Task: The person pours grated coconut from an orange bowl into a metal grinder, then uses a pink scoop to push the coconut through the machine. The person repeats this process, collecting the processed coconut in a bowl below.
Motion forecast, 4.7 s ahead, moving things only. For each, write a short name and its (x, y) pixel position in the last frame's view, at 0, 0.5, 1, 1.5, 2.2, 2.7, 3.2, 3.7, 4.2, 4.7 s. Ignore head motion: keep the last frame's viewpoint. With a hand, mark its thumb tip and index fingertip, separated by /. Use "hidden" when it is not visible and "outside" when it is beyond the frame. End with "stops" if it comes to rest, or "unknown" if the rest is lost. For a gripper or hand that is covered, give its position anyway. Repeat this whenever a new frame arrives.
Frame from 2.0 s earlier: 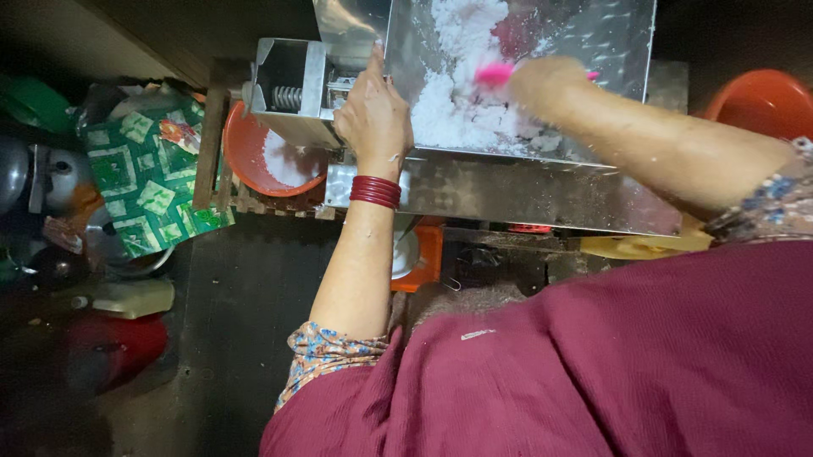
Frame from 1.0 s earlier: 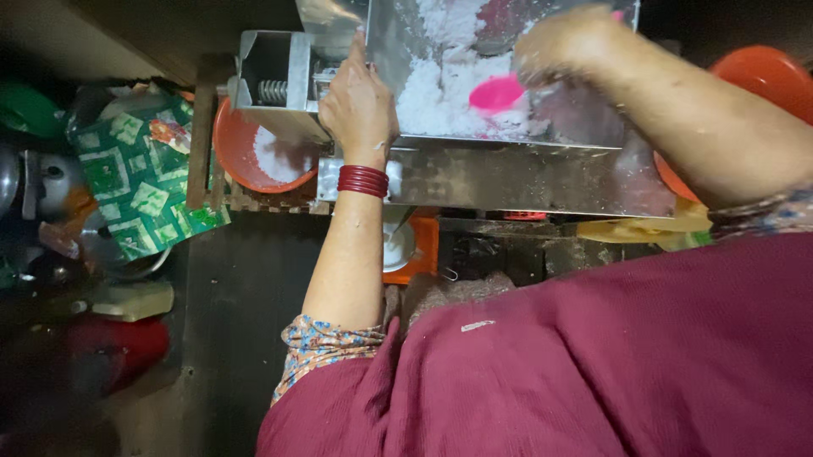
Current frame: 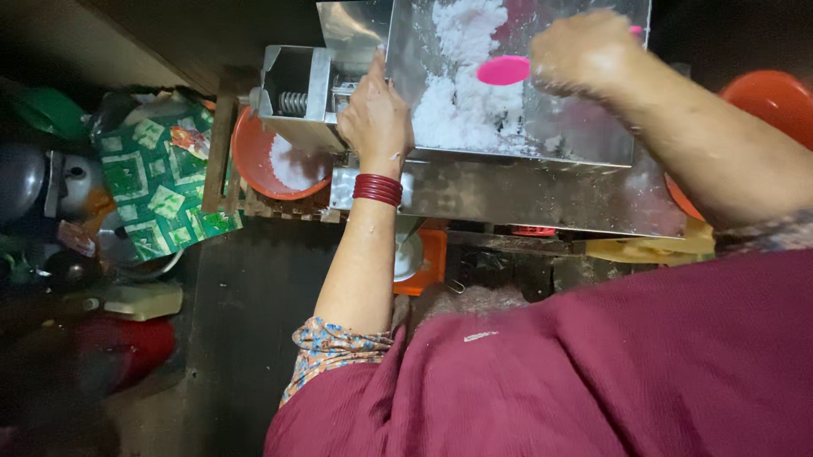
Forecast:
pink plastic scoop: (507, 70) (508, 112) (491, 64) (494, 64) (463, 12) (467, 106) (481, 79) (483, 59) (496, 78) (476, 70)
right hand: (548, 79)/(559, 79) (530, 100)/(549, 104) (529, 67)/(536, 69) (530, 65)/(535, 62) (498, 42)/(508, 46) (518, 85)/(530, 81) (506, 83)/(510, 82) (511, 115)/(528, 103) (514, 85)/(518, 84) (508, 81)/(519, 81)

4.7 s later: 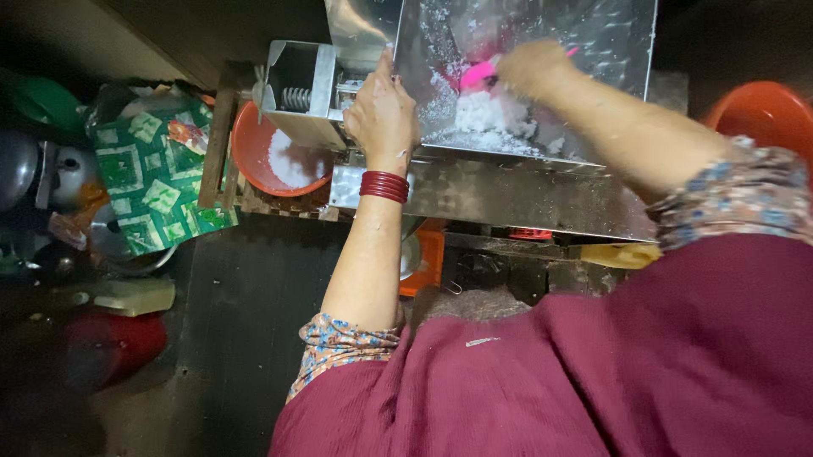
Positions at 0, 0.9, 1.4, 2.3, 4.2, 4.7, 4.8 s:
pink plastic scoop: (480, 74) (508, 80) (488, 92) (495, 96) hidden hidden hidden
right hand: (512, 85)/(522, 86) (530, 89)/(542, 92) (514, 100)/(522, 102) (530, 104)/(532, 101) unknown

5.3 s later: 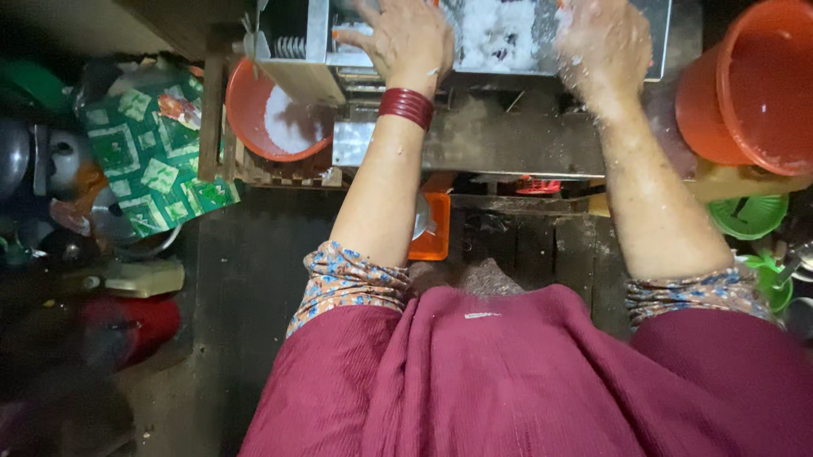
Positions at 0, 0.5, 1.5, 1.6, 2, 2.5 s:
pink plastic scoop: hidden outside (488, 8) outside (497, 24) (484, 20)
left hand: (424, 12)/outside (415, 6)/outside (413, 24)/outside (410, 21)/outside (413, 22)/outside (407, 26)/outside
right hand: (568, 18)/(575, 5) (550, 41)/outside (539, 37)/outside (553, 14)/outside (547, 17)/(533, 14) (539, 36)/(540, 35)

